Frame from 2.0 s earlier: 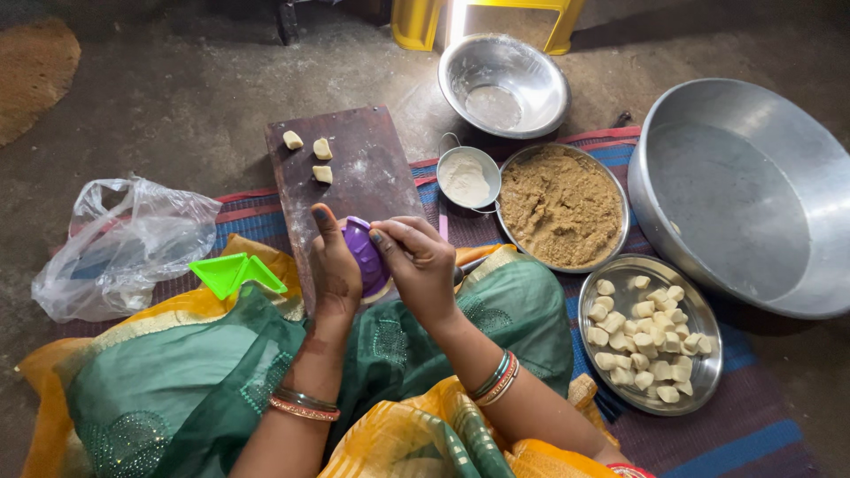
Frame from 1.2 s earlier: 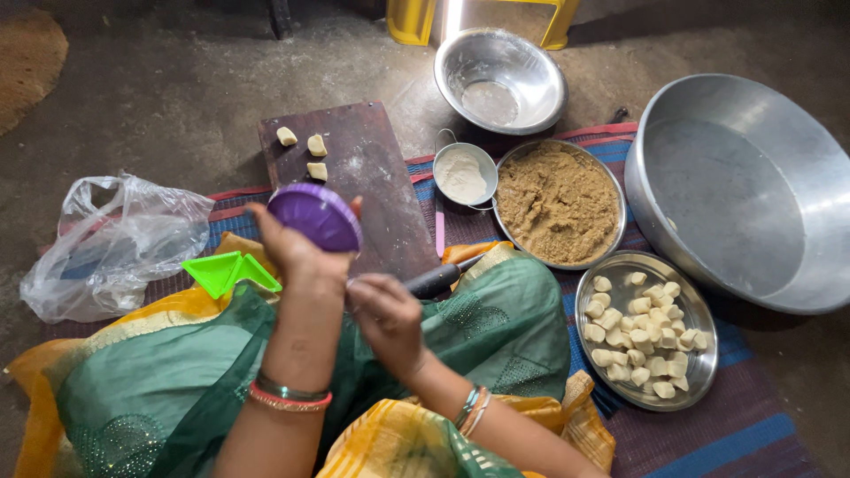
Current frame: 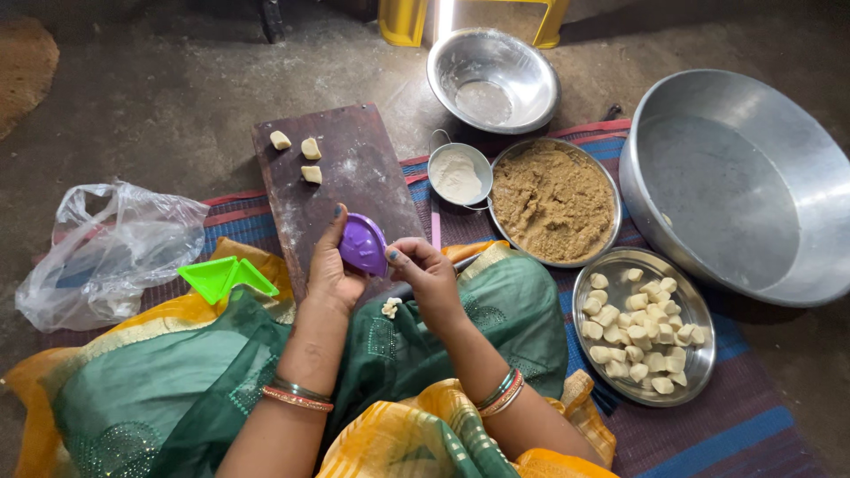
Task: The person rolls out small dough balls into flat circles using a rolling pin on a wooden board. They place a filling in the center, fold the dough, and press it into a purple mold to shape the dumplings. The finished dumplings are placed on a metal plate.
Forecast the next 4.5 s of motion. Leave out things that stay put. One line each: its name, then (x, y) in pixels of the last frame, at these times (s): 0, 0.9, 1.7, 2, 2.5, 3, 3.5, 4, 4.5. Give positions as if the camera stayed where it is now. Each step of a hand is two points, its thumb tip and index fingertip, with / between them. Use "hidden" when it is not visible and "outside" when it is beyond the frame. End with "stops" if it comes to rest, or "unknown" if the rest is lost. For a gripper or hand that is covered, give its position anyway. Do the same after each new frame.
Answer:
purple dumpling mold: (363, 246) (371, 262) (384, 278) (389, 280) (390, 271) (390, 261) (402, 252) (352, 260) (334, 264)
crescent dumpling: hidden (386, 251) (394, 251) (400, 255) (424, 254) (486, 257) (638, 310) (712, 243) (671, 262)
left hand: (338, 208)/(349, 218) (358, 232)/(360, 222) (369, 261)/(388, 216) (368, 262)/(391, 220) (366, 260)/(394, 221) (360, 241)/(396, 217) (379, 228)/(402, 214) (329, 236)/(330, 229) (306, 243)/(306, 239)
right hand: (391, 256)/(388, 252) (405, 254)/(399, 247) (396, 265)/(401, 242) (402, 262)/(401, 240) (434, 243)/(419, 233) (502, 249)/(482, 245) (652, 305)/(651, 298) (723, 240)/(721, 239) (673, 256)/(674, 257)

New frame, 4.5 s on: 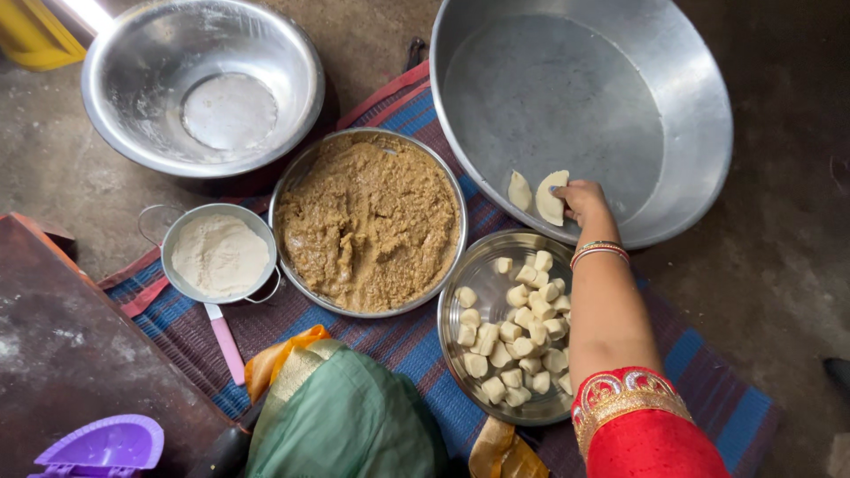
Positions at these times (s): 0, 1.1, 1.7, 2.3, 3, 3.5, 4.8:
purple dumpling mold: (101, 454) outside outside outside stops
crescent dumpling: (551, 197) (525, 246) stops
small dough piece: outside outside outside outside (88, 369) (141, 362) hidden
left hand: (39, 453)/(55, 428) outside outside outside outside outside/(5, 467) outside/(43, 475)
right hand: (551, 190)/(554, 188) outside (58, 381)/(54, 368) (29, 370)/(7, 343) (88, 394)/(99, 332) (138, 341)/(117, 299) (66, 424)/(75, 362)

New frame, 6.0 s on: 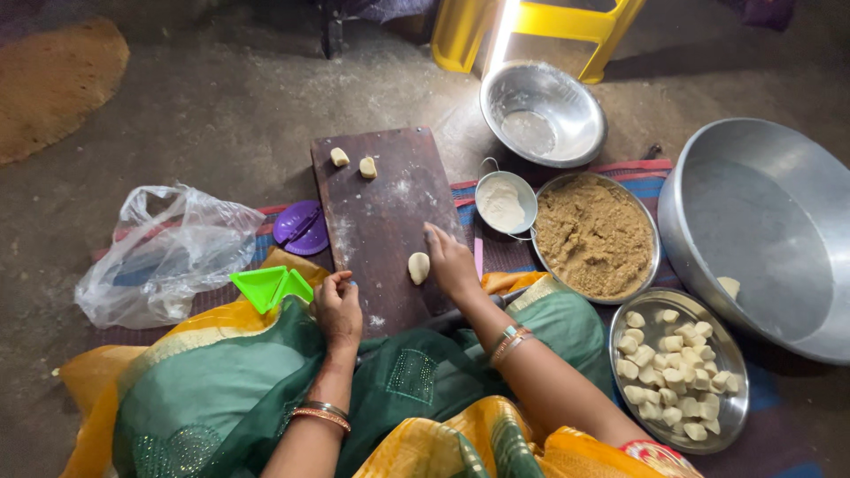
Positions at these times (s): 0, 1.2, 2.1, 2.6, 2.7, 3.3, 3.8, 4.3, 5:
small dough piece: (418, 267) (395, 264) (494, 227) (493, 215) (493, 214) (503, 228) (497, 231) (400, 268) (405, 261)
dark rolling pin: (445, 321) (431, 332) (429, 309) (427, 308) (428, 308) (431, 309) (431, 307) (425, 304) (414, 273)
left hand: (354, 285)/(347, 276) (409, 354)/(396, 329) (397, 326)/(389, 295) (397, 327)/(388, 296) (397, 327)/(388, 296) (398, 327)/(390, 297) (397, 327)/(388, 296) (392, 327)/(383, 294) (376, 281)/(342, 244)
right hand: (428, 242)/(424, 227) (401, 266)/(403, 251) (495, 230)/(493, 227) (494, 222)/(498, 204) (494, 223)/(500, 206) (502, 229)/(510, 226) (497, 234)/(503, 223) (417, 268)/(410, 263) (450, 227)/(460, 217)

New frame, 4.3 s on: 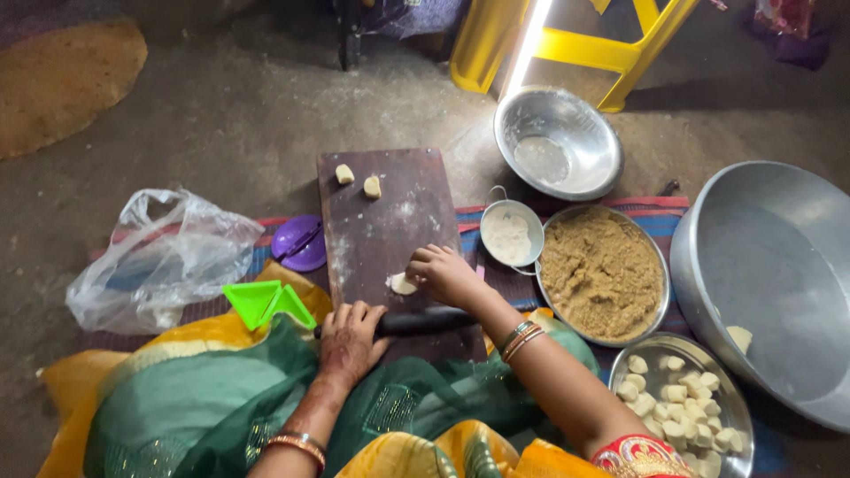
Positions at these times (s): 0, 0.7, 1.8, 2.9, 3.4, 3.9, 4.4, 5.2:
dark rolling pin: (425, 321) (416, 288) (409, 265) (402, 324) (400, 314) (402, 267) (401, 254) (402, 270)
left hand: (389, 343)/(383, 308) (376, 295)/(345, 253) (363, 237)/(340, 193) (362, 341)/(348, 323) (360, 336)/(339, 323) (343, 250)/(328, 262) (334, 235)/(320, 249) (331, 257)/(318, 271)
right hand: (420, 285)/(412, 279) (457, 244)/(468, 234) (458, 220)/(483, 206) (391, 280)/(392, 261) (442, 281)/(435, 272) (477, 232)/(487, 227) (474, 225)/(488, 218) (468, 221)/(487, 211)

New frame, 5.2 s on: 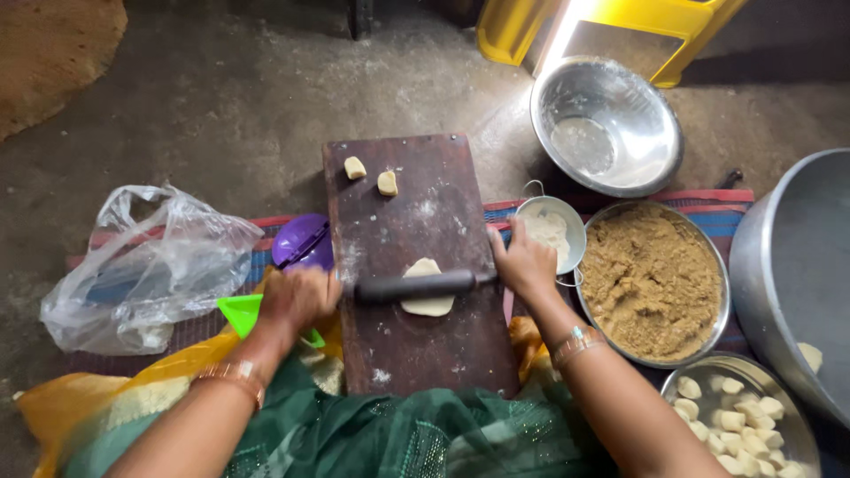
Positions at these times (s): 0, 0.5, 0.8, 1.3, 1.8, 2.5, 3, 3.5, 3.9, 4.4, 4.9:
small dough piece: (426, 289) (426, 289) (426, 289) (426, 289) (426, 289) (412, 292) (497, 229) (527, 228) (432, 244) (413, 298) (413, 298)
dark rolling pin: (414, 285) (417, 257) (423, 314) (421, 292) (419, 276) (418, 348) (427, 347) (429, 345) (429, 349) (435, 301) (433, 290)
left hand: (335, 271)/(320, 286) (341, 236)/(327, 251) (343, 307)/(328, 324) (341, 280)/(327, 297) (339, 261)/(325, 278) (378, 372)/(350, 350) (377, 369)/(353, 348) (379, 366)/(354, 345) (372, 370)/(357, 348) (382, 296)/(350, 273) (375, 284)/(343, 255)
right hand: (491, 229)/(513, 215) (491, 203)/(516, 193) (494, 257)/(509, 249) (491, 239)/(513, 226) (485, 217)/(504, 201) (423, 284)/(429, 254) (508, 219)/(509, 212) (530, 236)/(533, 229) (464, 271)/(456, 263) (497, 266)/(506, 279) (496, 265)/(504, 277)

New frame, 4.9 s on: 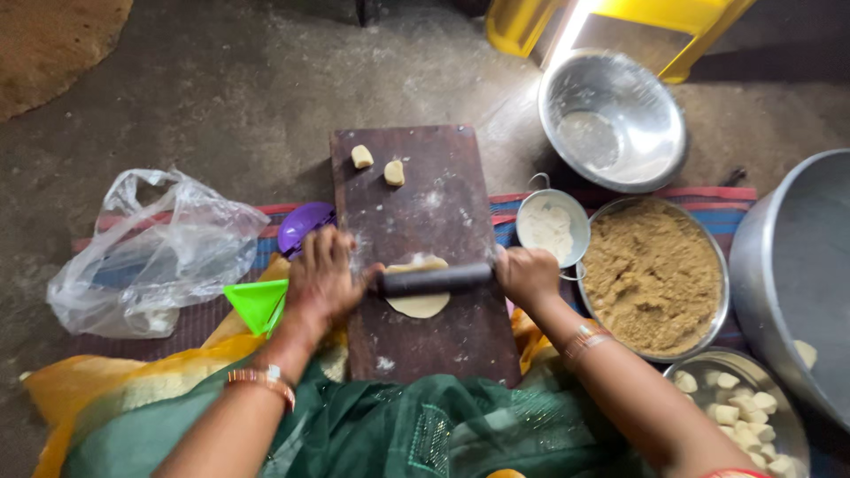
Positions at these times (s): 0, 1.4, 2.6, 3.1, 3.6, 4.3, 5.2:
small dough piece: (417, 287) (418, 283) (424, 267) (414, 287) (418, 277) stops
dark rolling pin: (436, 279) (424, 326) (428, 312) (441, 331) (435, 278) (413, 286) (429, 308)
left hand: (378, 271)/(348, 243) (360, 345)/(351, 327) (380, 335)/(367, 310) (384, 357)/(369, 335) (385, 283)/(355, 250) (359, 317)/(338, 274) (362, 332)/(356, 313)
right hand: (498, 256)/(505, 268) (457, 284)/(445, 277) (463, 252)/(473, 229) (429, 246)/(433, 238) (490, 232)/(507, 223) (468, 237)/(490, 218) (478, 271)/(487, 260)

